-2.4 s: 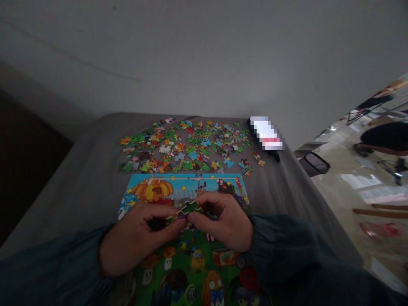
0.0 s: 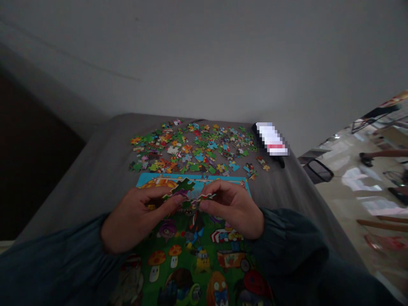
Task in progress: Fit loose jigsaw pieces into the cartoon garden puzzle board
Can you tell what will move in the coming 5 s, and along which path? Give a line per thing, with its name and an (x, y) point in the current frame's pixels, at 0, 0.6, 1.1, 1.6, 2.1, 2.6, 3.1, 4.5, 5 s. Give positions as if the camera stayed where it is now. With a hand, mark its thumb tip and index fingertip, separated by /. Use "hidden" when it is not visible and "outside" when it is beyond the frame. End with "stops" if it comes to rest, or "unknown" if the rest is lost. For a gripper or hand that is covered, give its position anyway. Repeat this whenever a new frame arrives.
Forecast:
green and purple jigsaw section: (180, 190) (186, 198) (185, 198) (185, 200) (186, 201) (186, 203) (184, 202) (168, 224) (168, 224)
left hand: (184, 198)/(173, 215) (189, 207)/(183, 223) (190, 208)/(183, 222) (191, 209)/(183, 223) (191, 208)/(183, 220) (191, 209)/(184, 219) (190, 206)/(188, 211) (173, 195)/(176, 184) (170, 193)/(174, 185)
right hand: (197, 207)/(204, 201) (194, 205)/(203, 199) (194, 206)/(204, 200) (193, 209)/(198, 198) (193, 209)/(198, 206) (193, 206)/(195, 205) (192, 212)/(195, 205) (180, 257)/(169, 235) (174, 273)/(166, 231)

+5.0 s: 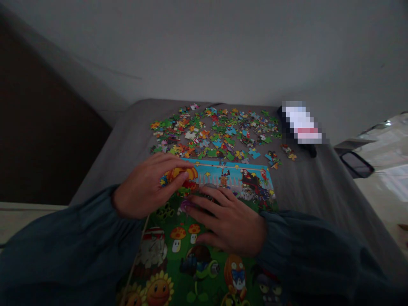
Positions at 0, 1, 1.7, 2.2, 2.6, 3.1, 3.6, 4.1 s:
left hand: (189, 175)/(192, 169) (190, 177)/(195, 173) (191, 177)/(196, 174) (190, 177)/(196, 173) (191, 178)/(196, 172) (192, 178)/(196, 172) (194, 185)/(199, 181) (197, 182)/(199, 178)
right hand: (193, 247)/(184, 210) (194, 242)/(185, 212) (198, 227)/(189, 208) (196, 230)/(188, 212) (195, 231)/(188, 212) (196, 227)/(193, 213) (260, 146)/(250, 141) (256, 148)/(255, 136)

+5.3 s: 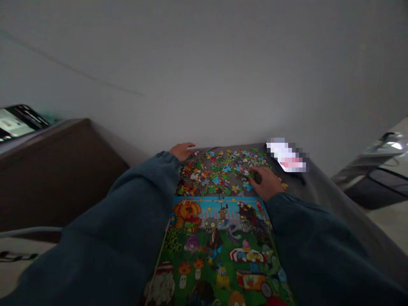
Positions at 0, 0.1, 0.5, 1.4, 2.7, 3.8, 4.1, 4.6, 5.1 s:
pink and green jigsaw pieces: hidden hidden hidden hidden hidden (205, 201) (205, 211) (209, 212) (209, 217)
left hand: (192, 151)/(194, 147) (197, 155)/(200, 150) (196, 154)/(194, 149) (201, 167)/(201, 164) unknown
right hand: (249, 177)/(247, 169) (249, 177)/(245, 170) (245, 177)/(240, 171) (245, 179)/(238, 172) (245, 183)/(234, 181) (219, 238)/(214, 203) (213, 234)/(211, 220) (209, 228)/(216, 221) (211, 230)/(220, 236)

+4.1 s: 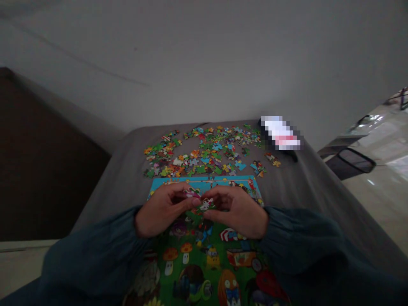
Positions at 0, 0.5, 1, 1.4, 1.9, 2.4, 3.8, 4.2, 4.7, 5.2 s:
pink and green jigsaw pieces: (192, 195) (197, 196) (197, 201) (192, 199) (195, 201) (195, 203) (193, 211) (191, 215) (190, 206) (193, 211)
left hand: (205, 201)/(194, 205) (201, 192)/(196, 209) (204, 200)/(194, 217) (201, 202)/(194, 212) (202, 206)/(198, 215) (201, 207)/(197, 216) (206, 221)/(193, 235) (207, 221)/(197, 238) (205, 211)/(195, 226) (208, 219)/(195, 233)
right hand: (202, 219)/(199, 203) (198, 213)/(205, 204) (199, 215)/(210, 220) (203, 207)/(204, 197) (204, 210)/(206, 199) (205, 207)/(207, 197) (200, 215)/(197, 213) (197, 218)/(201, 212) (202, 206)/(201, 207) (202, 208)/(203, 214)

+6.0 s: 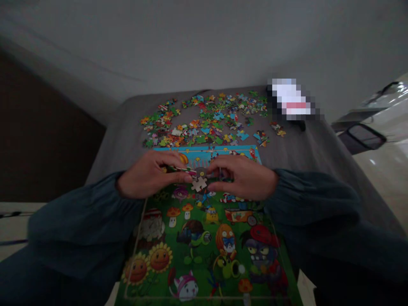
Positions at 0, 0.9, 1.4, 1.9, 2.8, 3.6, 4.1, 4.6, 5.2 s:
pink and green jigsaw pieces: (186, 172) (190, 280) (192, 283) (194, 284) hidden hidden hidden hidden hidden
green and white jigsaw piece: hidden (204, 277) (204, 289) hidden hidden hidden hidden hidden hidden
jigsaw piece with pale cardboard back: (199, 184) (199, 184) (199, 184) (199, 184) (199, 184) (201, 192) (210, 174) (204, 171) (205, 174)
left hand: (197, 180)/(188, 182) (176, 292)/(184, 272) (173, 305)/(190, 285) outside/(190, 289) (249, 269)/(251, 258) (170, 122)/(175, 126) (193, 160)/(197, 161) (202, 174)/(206, 167) (200, 173)/(209, 171)
right hand: (205, 189)/(205, 180) (216, 290)/(201, 277) (217, 299)/(206, 289) unknown

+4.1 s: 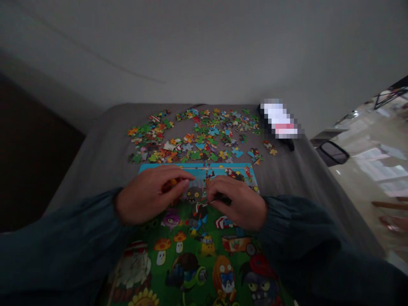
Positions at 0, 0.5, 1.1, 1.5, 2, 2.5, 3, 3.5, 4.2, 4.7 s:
left hand: (190, 183)/(193, 181) (199, 199)/(203, 189) (197, 198)/(207, 195) (179, 174)/(182, 172) (151, 156)/(154, 145) (135, 147)/(136, 145) (143, 156)/(140, 144) (124, 146)/(132, 142) (134, 165)/(127, 160) (136, 143)/(134, 137)
right hand: (211, 202)/(209, 206) (208, 197)/(204, 200) (204, 214)/(210, 202) (218, 177)/(221, 155) (233, 162)/(227, 156) (233, 156)/(226, 154) (232, 160)/(225, 158) stops

